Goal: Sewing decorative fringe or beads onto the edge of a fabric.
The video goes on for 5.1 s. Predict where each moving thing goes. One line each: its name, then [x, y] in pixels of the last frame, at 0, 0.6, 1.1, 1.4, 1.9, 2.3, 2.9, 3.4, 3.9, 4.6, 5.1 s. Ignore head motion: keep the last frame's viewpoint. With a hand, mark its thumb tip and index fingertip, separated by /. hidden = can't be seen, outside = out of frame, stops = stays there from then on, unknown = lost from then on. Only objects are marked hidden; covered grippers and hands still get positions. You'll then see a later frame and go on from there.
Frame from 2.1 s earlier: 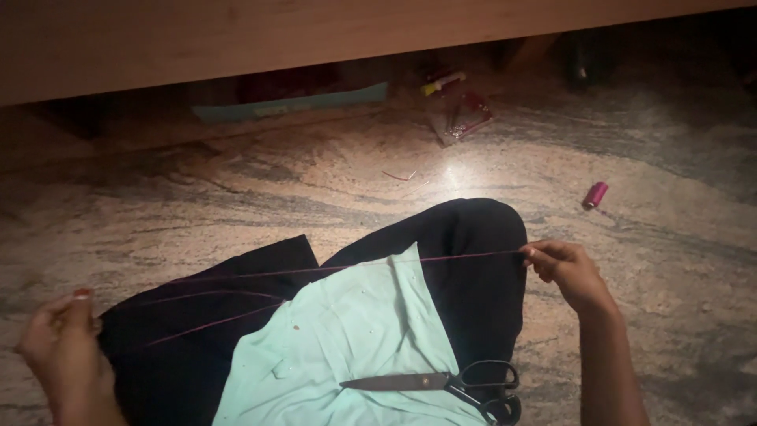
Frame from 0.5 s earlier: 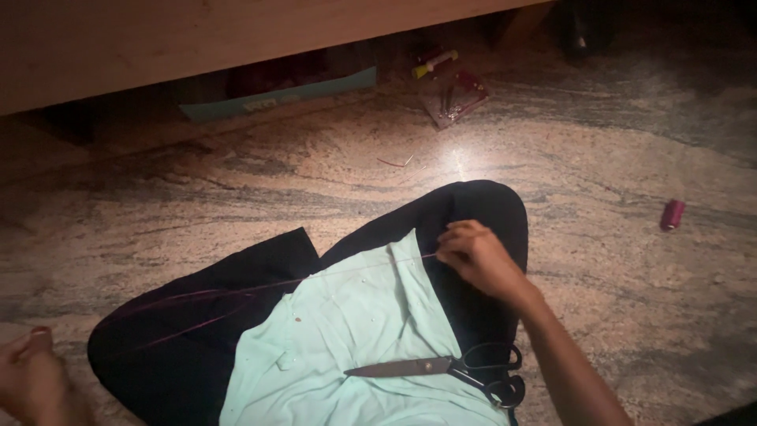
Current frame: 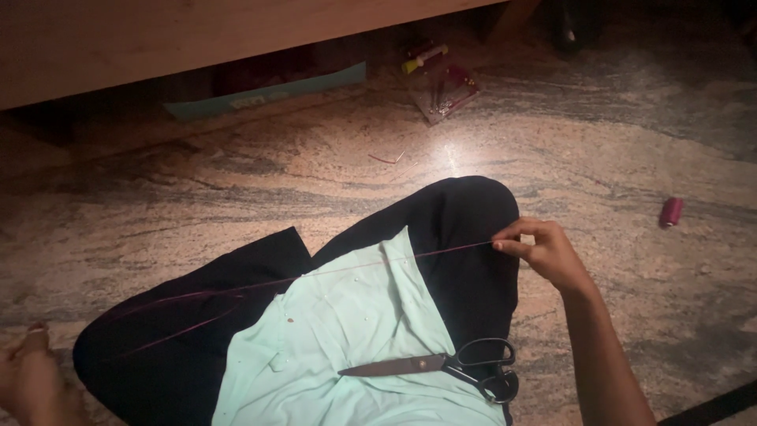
long magenta thread strands: [284, 280] [287, 278] [284, 273] [285, 272] [284, 273] [285, 275] [281, 275] [201, 296] [235, 294] [253, 290] [251, 282]
magenta thread spool: [671, 212] [671, 212] [671, 212] [671, 212] [671, 212] [671, 212] [671, 212] [675, 224] [663, 222] [670, 185] [686, 171]
left hand: [46, 336]/[37, 339] [53, 332]/[39, 334] [50, 332]/[44, 333] [52, 335]/[39, 334] [50, 336]/[35, 336] [44, 335]/[36, 339] [47, 338]/[44, 335] [284, 235]/[276, 222] [444, 247]/[444, 246] [426, 241]/[429, 247] [425, 244]/[430, 235]
right hand: [496, 246]/[493, 241] [506, 242]/[502, 241] [517, 232]/[513, 221] [496, 244]/[490, 231] [496, 244]/[493, 238] [495, 241]/[496, 237] [493, 241]/[497, 236] [483, 246]/[484, 239] [452, 250]/[455, 243] [449, 247]/[448, 244] [444, 246]/[437, 241]

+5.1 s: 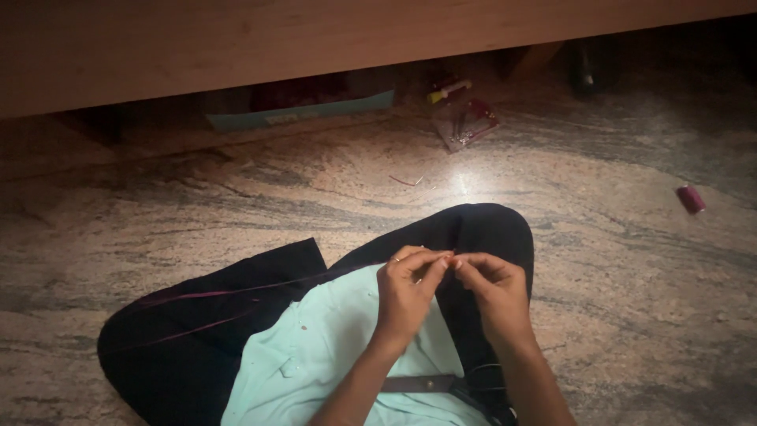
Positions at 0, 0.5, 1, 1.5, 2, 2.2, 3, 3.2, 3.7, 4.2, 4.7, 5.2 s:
long magenta thread strands: [278, 283] [272, 289] [277, 284] [273, 295] [278, 297] [275, 294] [269, 296] [269, 298] [268, 308] [410, 243] [356, 254] [309, 284]
magenta thread spool: [691, 198] [706, 191] [747, 177] [747, 177] [747, 177] [747, 177] [747, 177] [747, 177] [747, 177] [744, 175] [696, 160] [718, 202]
left hand: [444, 260]/[449, 252] [445, 267]/[450, 253] [469, 282]/[455, 245] [468, 289]/[457, 246] [457, 282]/[443, 241] [452, 278]/[440, 237] [451, 259]/[452, 247] [446, 256]/[450, 250] [425, 225]/[431, 221] [335, 202]/[338, 199] [91, 236]/[91, 230] unknown
right hand: [461, 265]/[454, 261] [459, 270]/[451, 265] [466, 264]/[459, 254] [469, 266]/[463, 256] [455, 262]/[451, 248] [450, 257]/[447, 245] [457, 259]/[448, 261] [455, 260]/[447, 260] [441, 261]/[411, 251] [499, 280]/[489, 286] [577, 278]/[565, 281] [578, 264]/[569, 271]

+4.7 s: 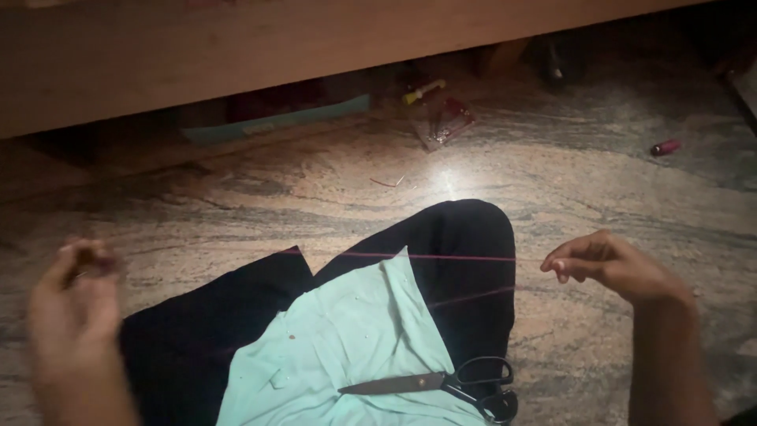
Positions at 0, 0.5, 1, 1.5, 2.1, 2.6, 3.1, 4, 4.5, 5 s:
long magenta thread strands: [343, 254] [299, 288] [294, 330] [291, 326] [346, 261] [324, 261] [318, 266] [306, 278] [307, 271] [295, 285]
black-handled scissors: [436, 381] [436, 381] [436, 381] [436, 381] [436, 381] [436, 381] [436, 381] [442, 380] [508, 378] [542, 331]
magenta thread spool: [665, 148] [688, 187] [674, 177] [630, 153] [638, 140] [654, 159] [686, 192] [730, 228] stops
right hand: [561, 268]/[549, 271] [561, 254]/[554, 262] [538, 242]/[529, 239] [508, 244]/[504, 241] [507, 257]/[502, 255] [512, 246]/[506, 246] [520, 240]/[517, 241] [505, 409]/[485, 381] outside/[520, 419] [554, 370]/[561, 401]

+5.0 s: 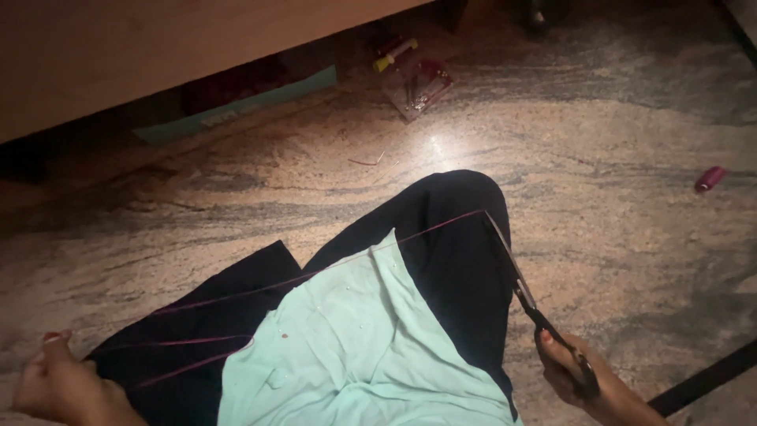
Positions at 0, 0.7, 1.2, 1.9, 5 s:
long magenta thread strands: [278, 285] [269, 316] [242, 318] [234, 325] hidden
black-handled scissors: [528, 301] [509, 295] [488, 333] [465, 374] hidden
short thread scrap: [363, 163] [363, 163] [363, 163] [363, 163] [348, 183]
left hand: [58, 346]/[65, 344] [148, 311]/[132, 305] [369, 245]/[368, 243] [439, 228]/[439, 226] unknown
right hand: [545, 332]/[553, 361] [527, 347]/[532, 344] unknown

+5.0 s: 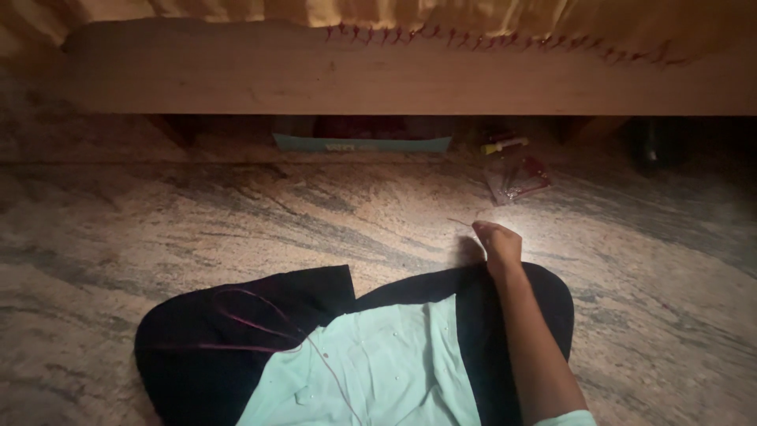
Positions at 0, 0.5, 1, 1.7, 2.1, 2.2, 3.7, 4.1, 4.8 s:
long magenta thread strands: hidden hidden hidden [267, 339] [266, 331] stops
sewing needle: [475, 222] hidden hidden [589, 285] hidden hidden [413, 259] stops
right hand: [482, 232]/[476, 224] [545, 223]/[550, 213] [670, 340]/[659, 338] [589, 295]/[606, 273] [577, 262]/[575, 256] [584, 267]/[581, 260] [441, 262]/[443, 260] stops

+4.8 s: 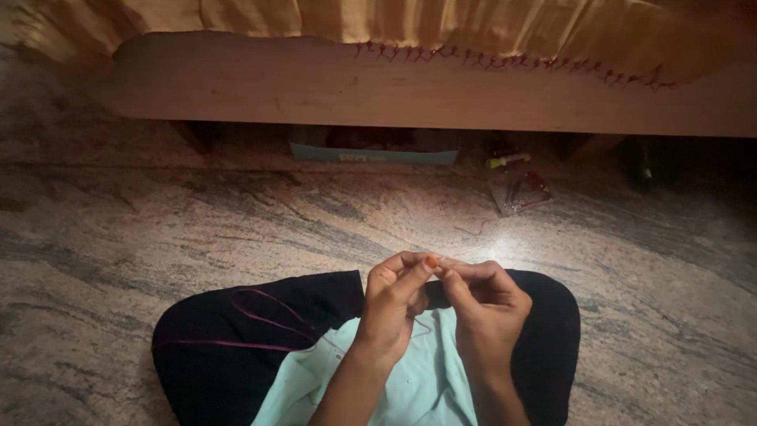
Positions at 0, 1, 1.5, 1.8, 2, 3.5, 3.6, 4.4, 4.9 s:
left hand: [427, 262]/[431, 264] [426, 262]/[431, 262] [423, 263]/[427, 267] [425, 263]/[431, 268] [426, 264]/[431, 270] [428, 271]/[436, 275] [429, 272]/[438, 275] [434, 278]/[438, 275] [432, 278]/[437, 275]
right hand: [450, 272]/[451, 271] [445, 275]/[445, 271] [439, 278]/[439, 275] [441, 277]/[442, 276] [444, 277]/[443, 277] [446, 286]/[447, 287] [447, 286]/[448, 287] [454, 288]/[457, 291] [450, 290]/[454, 291]

